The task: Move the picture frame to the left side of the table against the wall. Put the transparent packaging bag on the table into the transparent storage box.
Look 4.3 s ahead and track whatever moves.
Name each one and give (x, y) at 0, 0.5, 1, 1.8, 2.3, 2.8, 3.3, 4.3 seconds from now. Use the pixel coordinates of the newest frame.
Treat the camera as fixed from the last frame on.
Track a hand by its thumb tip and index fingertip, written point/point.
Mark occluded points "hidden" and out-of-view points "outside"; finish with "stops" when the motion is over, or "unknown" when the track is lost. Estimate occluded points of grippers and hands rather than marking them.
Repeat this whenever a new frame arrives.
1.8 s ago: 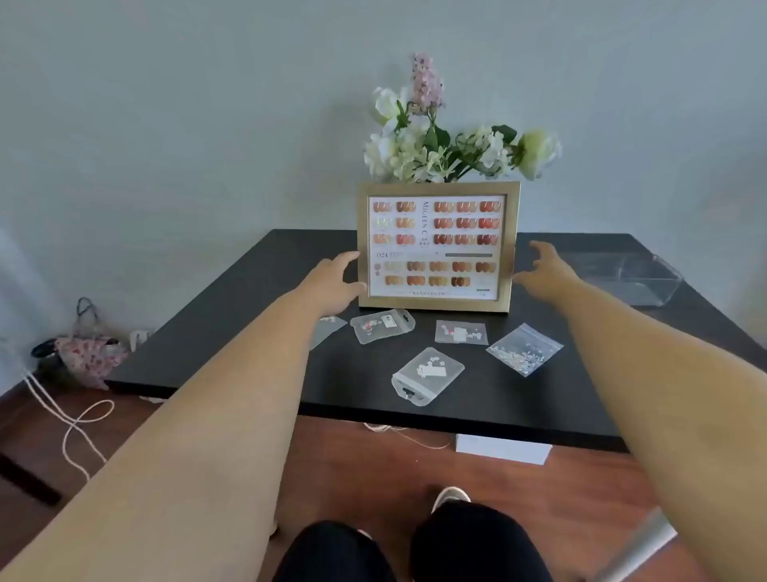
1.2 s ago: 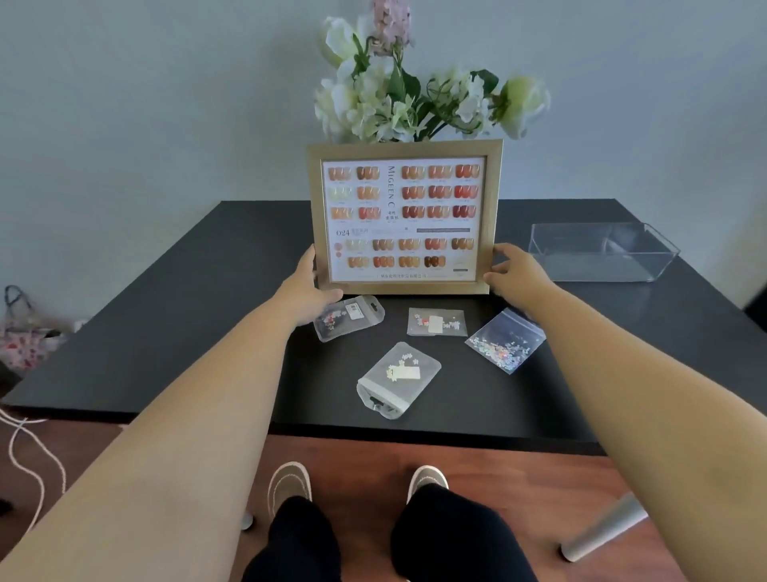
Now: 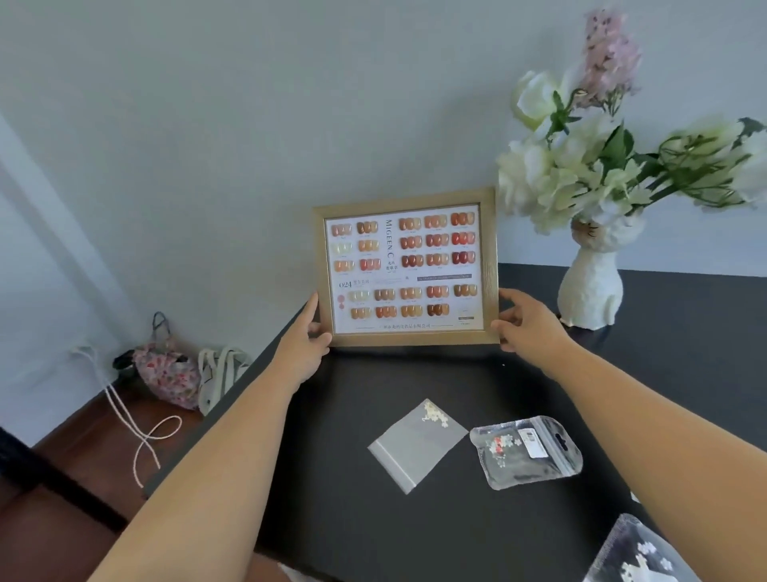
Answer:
gold picture frame with nail color chart: (406, 269) (401, 242) (397, 213) (418, 228) (419, 231) stops
frosted zip bag with cream charms: (417, 444) (417, 444) (417, 444) (417, 444) (417, 444) (417, 444) (417, 444) (485, 423)
clear pouch with colorful charms: (526, 451) (526, 451) (526, 451) (526, 451) (526, 451) (526, 451) (526, 451) (577, 428)
left hand: (330, 337)/(312, 290) (332, 296)/(317, 254) (339, 269)/(323, 226) (359, 278)/(349, 236) (361, 283)/(348, 238) (368, 300)/(339, 262) (415, 369)/(409, 350) (491, 434)/(465, 379)
right hand: (493, 324)/(496, 289) (477, 292)/(485, 247) (465, 259)/(474, 215) (483, 274)/(494, 229) (489, 280)/(499, 241) (485, 301)/(503, 267) (526, 371)/(521, 362) (618, 431)/(622, 422)

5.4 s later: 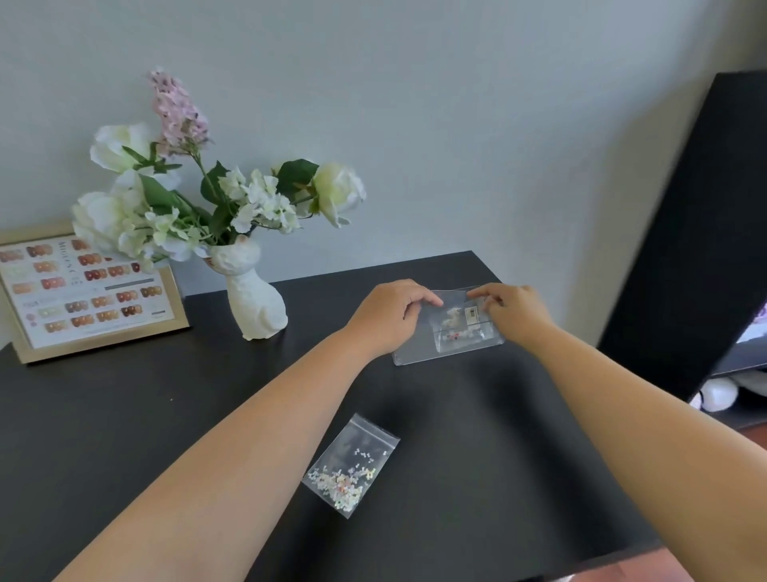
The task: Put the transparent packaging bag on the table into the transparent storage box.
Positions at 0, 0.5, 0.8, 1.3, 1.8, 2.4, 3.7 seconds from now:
frosted zip bag with cream charms: (431, 318) (416, 340) hidden hidden hidden hidden hidden
small clear labeled bag: (283, 451) (283, 451) (283, 451) (281, 449) (309, 403) (397, 305) (419, 329)
zip bag of mixed beads: (351, 466) (351, 466) (351, 466) (383, 448) (417, 421) (457, 294) (457, 338)
left hand: (414, 304)/(437, 306) (381, 335)/(387, 321) (312, 422)/(321, 401) (268, 481)/(271, 444) (307, 417)/(320, 383) (375, 317)/(382, 299) (394, 315)/(390, 300)
right hand: (495, 297)/(468, 295) (476, 323)/(455, 316) (374, 458)/(350, 434) (358, 485)/(323, 437) (410, 409)/(374, 407) (460, 280)/(448, 282) (471, 314)/(461, 313)

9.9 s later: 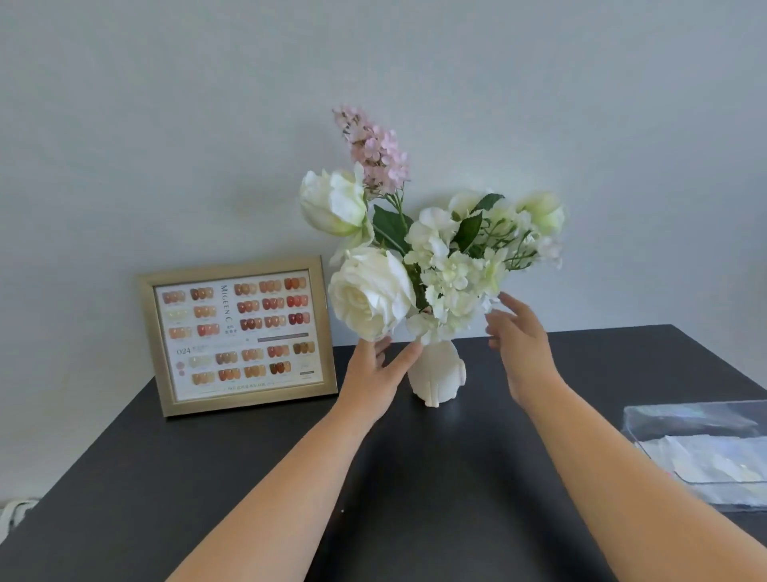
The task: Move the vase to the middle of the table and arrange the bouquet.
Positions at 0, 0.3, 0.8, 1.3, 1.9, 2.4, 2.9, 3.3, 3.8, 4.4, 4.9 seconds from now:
greenish white rose: (542, 215) (543, 214) (572, 206) (567, 114) (550, 123) (589, 110) (517, 176) (525, 166) (551, 198) (541, 196) (526, 224)
left hand: (423, 342)/(396, 309) (421, 288)/(402, 261) (398, 221)/(388, 190) (434, 189)/(386, 155) (447, 198)/(451, 126) (429, 225)/(436, 220) (434, 229)/(436, 226) (534, 175)/(531, 125) (523, 180)/(518, 172) (500, 282)/(474, 266) (473, 271)/(432, 212)
right hand: (493, 314)/(499, 293) (494, 258)/(492, 247) (490, 229)/(486, 221) (469, 158)/(486, 152) (461, 183)/(469, 174) (536, 163)/(502, 154) (488, 222)/(462, 218) (496, 225)/(468, 219) (523, 214)/(576, 138) (538, 194)/(557, 159) (515, 232)/(525, 192)

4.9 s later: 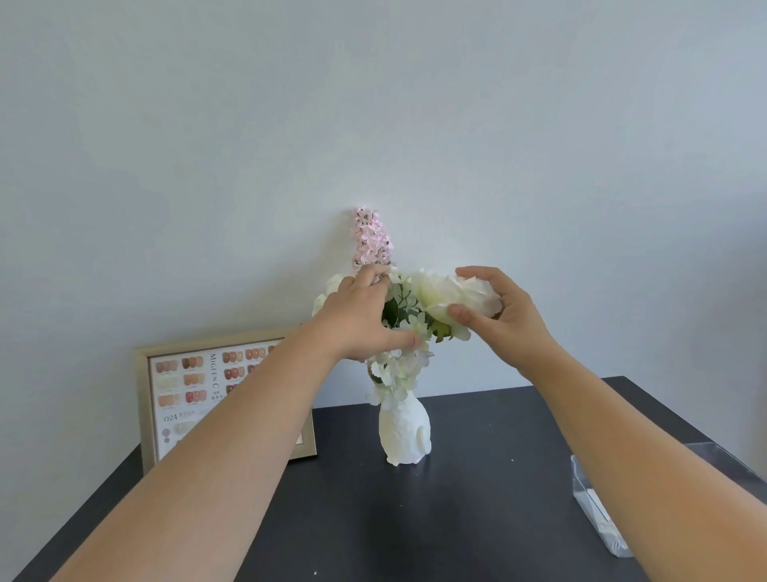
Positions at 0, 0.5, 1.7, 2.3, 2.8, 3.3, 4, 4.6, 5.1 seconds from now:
greenish white rose: (461, 299) (428, 315) (421, 314) hidden hidden hidden (447, 328) stops
large white rose with leaves: hidden hidden hidden hidden hidden hidden (470, 298) (455, 275) (488, 260)
left hand: (422, 338)/(390, 289) (431, 360)/(411, 275) (400, 379)/(360, 298) (379, 336)/(368, 314) (358, 342)/(386, 327) (362, 352)/(384, 334) (372, 333)/(347, 294) (390, 328)/(366, 290) (418, 342)/(386, 295)
right hand: (450, 306)/(457, 275) (419, 322)/(416, 294) (405, 303)/(408, 285) (410, 309)/(409, 316) (409, 291)/(405, 298) (410, 285)/(407, 295) (487, 300)/(490, 306) (451, 286)/(455, 288) (466, 246)/(484, 248)

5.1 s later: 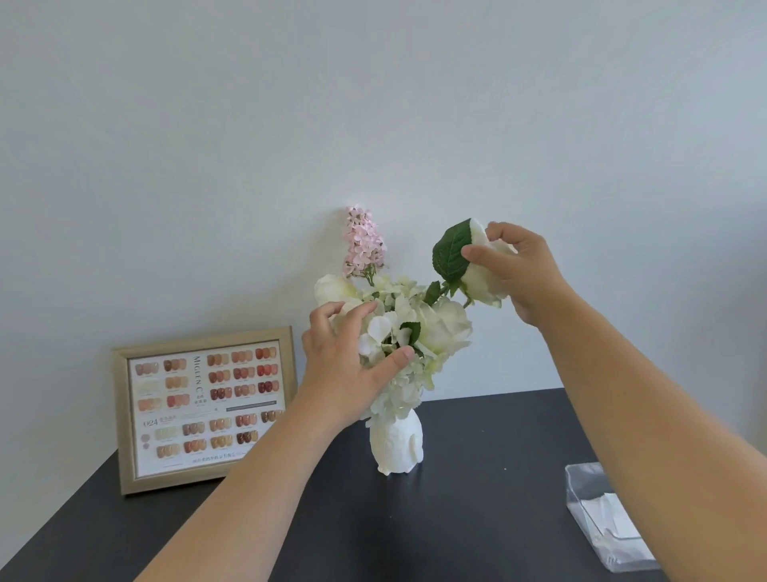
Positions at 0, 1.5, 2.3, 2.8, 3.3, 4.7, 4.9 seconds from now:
large white rose with leaves: (484, 264) (562, 92) (597, 215) (475, 247) (424, 277) (394, 314) (378, 305)
left hand: (410, 349)/(378, 299) (461, 209)/(445, 190) (405, 411)/(382, 376) (412, 394)/(392, 351) (398, 402)/(381, 348) (374, 367)/(361, 340) (374, 370)/(364, 345)
right hand: (462, 249)/(480, 252) (518, 171)/(536, 154) (550, 257)/(546, 270) (474, 280)/(482, 286) (416, 320)/(418, 296) (397, 358)/(390, 291) (392, 318)/(385, 299)

